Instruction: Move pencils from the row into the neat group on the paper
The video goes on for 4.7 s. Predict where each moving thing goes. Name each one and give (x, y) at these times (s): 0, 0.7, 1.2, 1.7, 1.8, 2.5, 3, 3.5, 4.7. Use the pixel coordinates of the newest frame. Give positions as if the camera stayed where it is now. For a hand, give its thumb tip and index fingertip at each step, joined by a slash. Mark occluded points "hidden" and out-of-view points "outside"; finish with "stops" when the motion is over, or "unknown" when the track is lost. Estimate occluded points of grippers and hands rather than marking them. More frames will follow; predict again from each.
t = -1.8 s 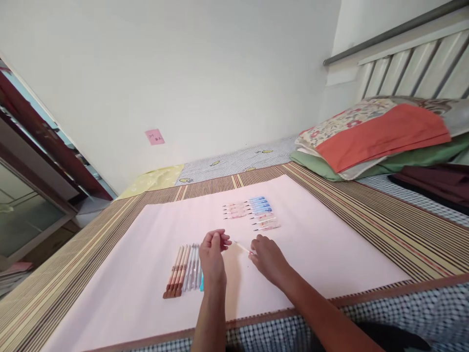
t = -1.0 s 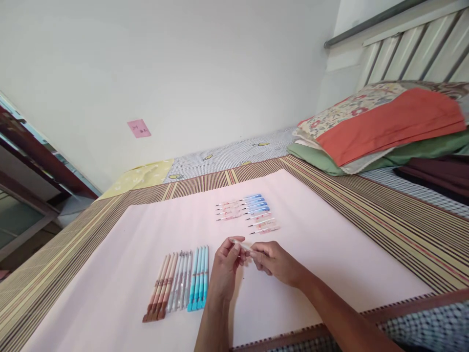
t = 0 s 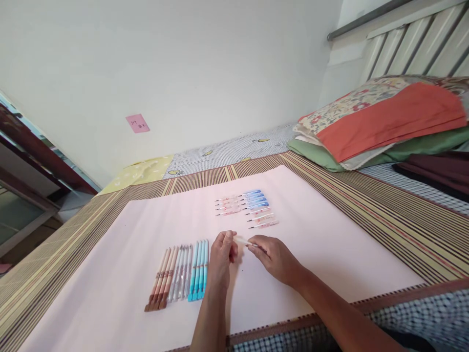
translucent pale pink pen barrel: (248, 243) (248, 244) (254, 246) (254, 245) (255, 245) (258, 238) (243, 250) (249, 268) (250, 269)
thin white pen refill: hidden hidden hidden hidden (237, 241) (240, 225) (239, 225) (248, 230) (270, 217)
translucent pen tip section: (235, 238) (236, 238) (236, 240) (236, 239) (229, 239) (227, 233) (227, 233) (232, 235) (243, 238)
left hand: (233, 231)/(236, 238) (238, 233)/(236, 244) (236, 232)/(234, 246) (237, 232)/(234, 244) (232, 230)/(229, 245) (228, 231)/(228, 230) (228, 231)/(229, 229) (232, 233)/(235, 232) (234, 234)/(235, 230)
right hand: (250, 245)/(252, 255) (251, 244)/(254, 254) (251, 246)/(252, 249) (252, 246)/(251, 248) (252, 247)/(252, 248) (250, 242)/(248, 241) (241, 256)/(248, 254) (250, 241)/(251, 234) (272, 222)/(265, 218)

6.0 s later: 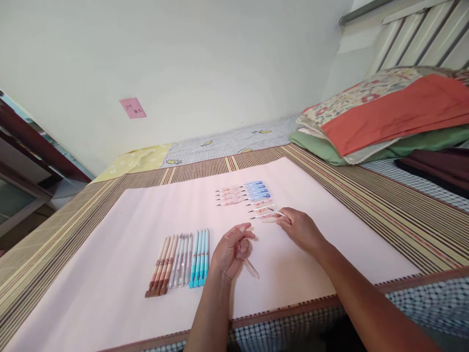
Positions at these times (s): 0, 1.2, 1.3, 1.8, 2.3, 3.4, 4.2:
translucent pale pink pen barrel: (251, 268) (250, 267) (250, 266) (249, 266) (249, 266) (250, 256) (250, 232)
thin white pen refill: (278, 213) (276, 211) (276, 209) (273, 224) (271, 222) (267, 222) (267, 222)
translucent pen tip section: (248, 230) (247, 230) (247, 229) (247, 229) (247, 230) (261, 235) (256, 231)
left hand: (246, 227)/(250, 225) (243, 227)/(248, 225) (243, 227)/(247, 225) (243, 227)/(247, 226) (243, 227)/(246, 225) (220, 215)/(236, 217) (245, 226)/(246, 223)
right hand: (280, 220)/(279, 221) (277, 217)/(275, 212) (280, 216)/(276, 213) (280, 225)/(273, 224) (288, 220)/(286, 225) (263, 234)/(265, 235) (257, 236)/(253, 239)

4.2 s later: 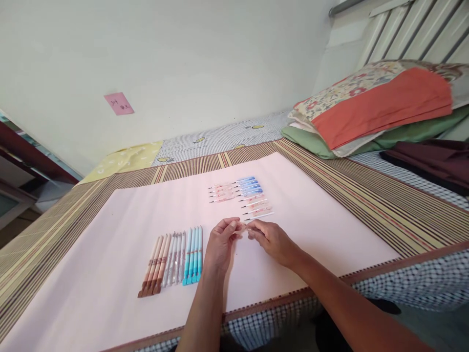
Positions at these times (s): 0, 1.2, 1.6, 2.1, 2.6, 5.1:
translucent pale pink pen barrel: (242, 228) (267, 220) stops
translucent pen tip section: (248, 227) (260, 221) stops
left hand: (237, 222)/(238, 219) (235, 221)/(233, 221) (236, 221)/(235, 222) (235, 221)/(235, 223) (236, 221)/(235, 223) outside/(231, 339)
right hand: (249, 231)/(245, 235) (275, 218)/(270, 218) (273, 216)/(267, 218) (272, 215)/(270, 220) (271, 215)/(269, 219) (299, 345)/(295, 344)

